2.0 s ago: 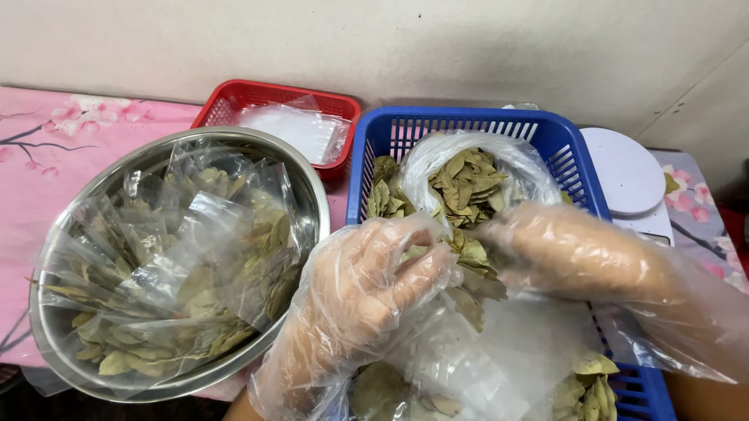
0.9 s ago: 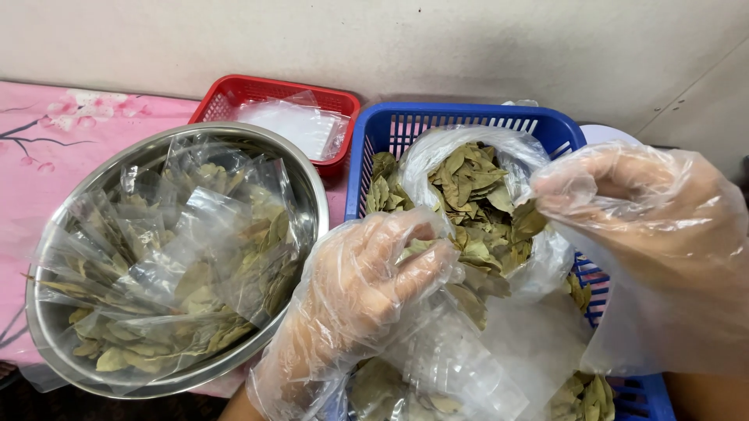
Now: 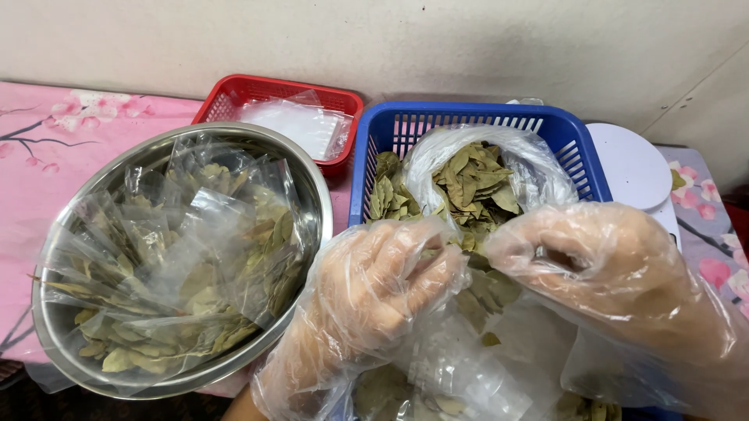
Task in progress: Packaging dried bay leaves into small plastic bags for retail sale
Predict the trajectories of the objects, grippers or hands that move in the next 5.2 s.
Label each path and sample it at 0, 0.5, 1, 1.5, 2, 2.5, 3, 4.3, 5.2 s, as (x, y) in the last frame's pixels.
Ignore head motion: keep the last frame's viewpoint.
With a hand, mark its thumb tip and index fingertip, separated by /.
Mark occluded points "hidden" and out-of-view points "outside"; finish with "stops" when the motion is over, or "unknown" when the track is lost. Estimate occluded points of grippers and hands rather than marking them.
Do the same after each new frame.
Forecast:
small clear bag filled with bay leaves: (466, 287) (451, 277) (492, 226) (483, 228) (490, 250) (484, 267) (474, 275) (370, 232) (237, 264)
left hand: (444, 262)/(457, 252) (442, 245)/(446, 234) (470, 249)/(454, 229) (453, 225)/(442, 211) (467, 231)/(466, 236) (471, 253)/(467, 228) (463, 247)/(447, 254) (344, 274)/(325, 248) (265, 307)/(202, 255)
right hand: (515, 257)/(517, 281) (477, 292)/(470, 262) (578, 247)/(558, 214) (518, 235)/(509, 142) (543, 231)/(516, 218) (494, 237)/(495, 240) (496, 245)/(508, 273) (492, 232)/(495, 232) (477, 249)/(495, 268)

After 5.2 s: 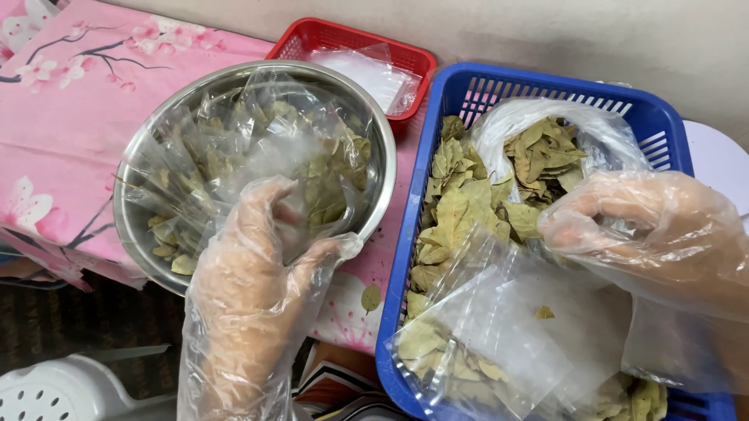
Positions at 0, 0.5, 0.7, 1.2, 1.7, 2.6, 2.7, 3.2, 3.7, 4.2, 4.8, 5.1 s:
stack of empty clear plastic bags: (521, 330) (521, 330) (521, 330) (521, 330) (521, 330) (546, 330) (545, 329) (518, 307) (546, 304) (544, 224) (547, 172) (546, 196)
left hand: (335, 248)/(285, 186) (329, 240)/(301, 229) (347, 254)/(271, 204) (322, 253)/(255, 203) (317, 246)/(220, 199) (484, 309)/(509, 249) (474, 297)/(502, 253) (478, 248)/(513, 209) (469, 348)/(523, 279) (473, 292)/(526, 199) (527, 239)/(540, 129) (520, 283)/(540, 169)
right hand: (556, 231)/(571, 253) (555, 236)/(563, 253) (549, 239)/(551, 248) (540, 249)/(543, 253) (578, 227)/(577, 183) (572, 251)/(560, 216) (571, 255)/(563, 213) (538, 370)/(534, 247) (563, 355)/(562, 246) (540, 231)/(501, 200) (545, 208)/(552, 150) (540, 297)/(535, 174)

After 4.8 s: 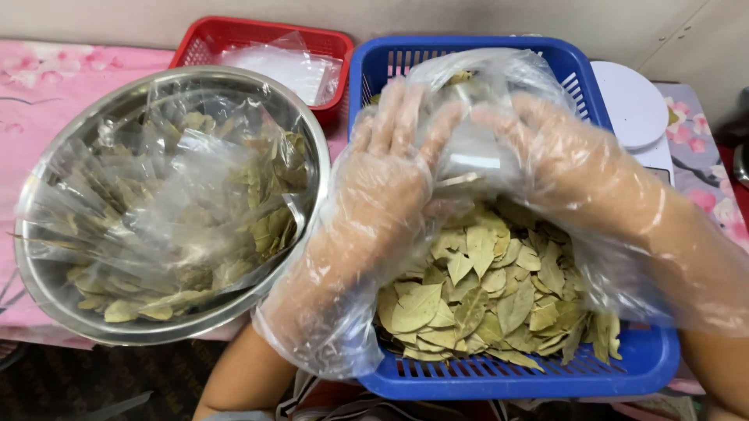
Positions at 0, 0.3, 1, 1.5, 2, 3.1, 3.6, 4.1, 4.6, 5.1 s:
stack of empty clear plastic bags: (474, 140) (476, 166) (488, 160) (471, 162) (479, 171) (482, 152) (493, 152) stops
single empty clear plastic bag: hidden hidden hidden hidden hidden (475, 189) (498, 186) (499, 191) (515, 240) (502, 271)
left hand: (469, 210)/(456, 99) (469, 257)/(463, 141) (450, 180)/(458, 145) (447, 247)/(448, 142) (450, 254)/(453, 141) (425, 235)/(444, 193) (456, 197)/(466, 193) (482, 236)/(456, 211) (502, 225)/(519, 227) (498, 262)/(462, 240)
right hand: (480, 175)/(476, 115) (491, 265)/(462, 145) (500, 253)/(487, 145) (495, 220)/(499, 197) (513, 201)/(489, 154) (518, 234)/(491, 190) (656, 198)/(670, 153) (561, 188)/(561, 189) (522, 264)/(559, 230) (506, 274)/(536, 253)

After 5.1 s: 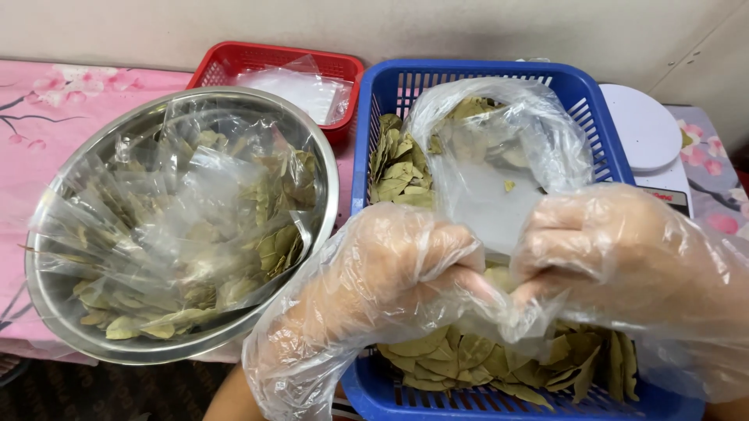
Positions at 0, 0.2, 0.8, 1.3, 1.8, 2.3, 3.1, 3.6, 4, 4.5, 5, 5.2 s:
single empty clear plastic bag: (503, 302) (506, 304) (510, 324) (486, 300) (500, 259) (499, 268) (492, 228) (517, 259) (491, 219) (480, 178) (494, 200) (491, 211)
left hand: (498, 294)/(463, 269) (491, 279)/(455, 271) (487, 302)/(444, 277) (484, 270)/(452, 230) (482, 259)/(500, 205) (485, 295)/(486, 241) (471, 230)/(479, 222) (473, 242)/(469, 253) (470, 213)/(432, 179) (510, 231)/(519, 211) (494, 209)/(487, 212) (493, 219)/(487, 206)
right hand: (509, 306)/(539, 284) (502, 322)/(589, 280) (517, 274)/(525, 276) (509, 247)/(523, 258) (509, 297)/(587, 248) (519, 243)/(519, 260) (556, 220)/(536, 243) (551, 263)/(546, 237) (530, 246)/(555, 223) (551, 231)/(548, 216) (527, 247)/(507, 220) (512, 254)/(502, 224)

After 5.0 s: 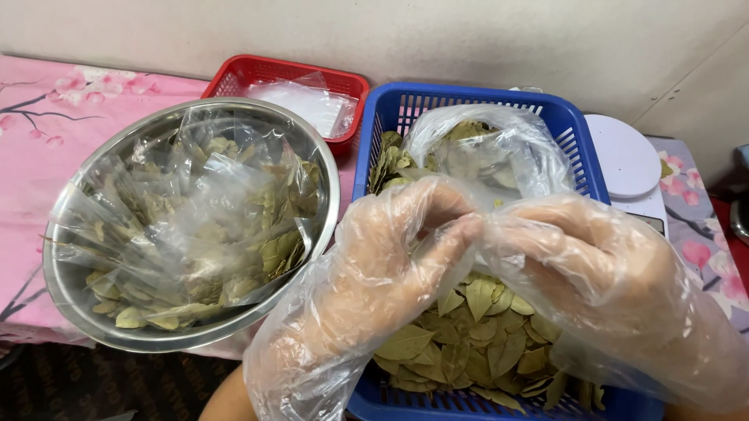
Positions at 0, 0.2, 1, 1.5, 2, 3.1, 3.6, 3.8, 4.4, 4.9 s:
single empty clear plastic bag: (480, 216) (476, 227) (473, 221) (471, 230) (476, 231) (479, 236) (472, 228) (471, 214) (497, 267) (497, 267)
left hand: (478, 224)/(473, 226) (477, 233)/(474, 221) (473, 240)/(472, 244) (461, 232)/(463, 241) (463, 242)/(470, 245) (470, 259)/(477, 253) (457, 232)/(450, 247) (457, 226)/(447, 236) (447, 203)/(468, 106) (526, 196)/(521, 65)
right hand: (508, 260)/(492, 235) (496, 266)/(488, 238) (490, 263)/(488, 243) (492, 249)/(483, 222) (525, 258)/(502, 238) (499, 263)/(496, 240) (501, 240)/(488, 209) (510, 238)/(509, 238) (470, 352)/(506, 270) (401, 332)/(407, 329)

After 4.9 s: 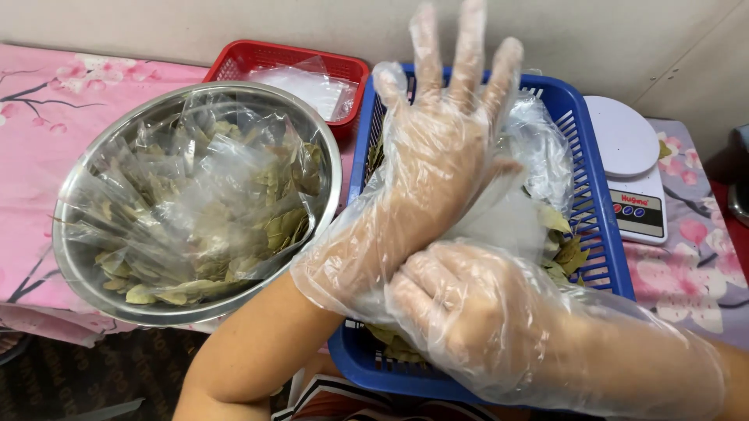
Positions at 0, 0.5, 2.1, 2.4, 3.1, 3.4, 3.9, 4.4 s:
single empty clear plastic bag: (503, 228) (503, 228) (503, 228) (503, 228) (503, 228) (503, 228) (465, 216) hidden
left hand: (521, 174)/(514, 41) (516, 170)/(538, 54) (302, 18)/outside (281, 28)/outside (216, 49)/outside (248, 60)/outside (392, 78)/(389, 77) (458, 179)/(446, 173)
right hand: (399, 296)/(404, 295) (387, 332)/(414, 337) (362, 282)/(387, 278) (373, 305)/(401, 286) (372, 252)/(356, 247) (374, 263)/(378, 277) (432, 183)/(434, 139) (523, 76)/(428, 70)

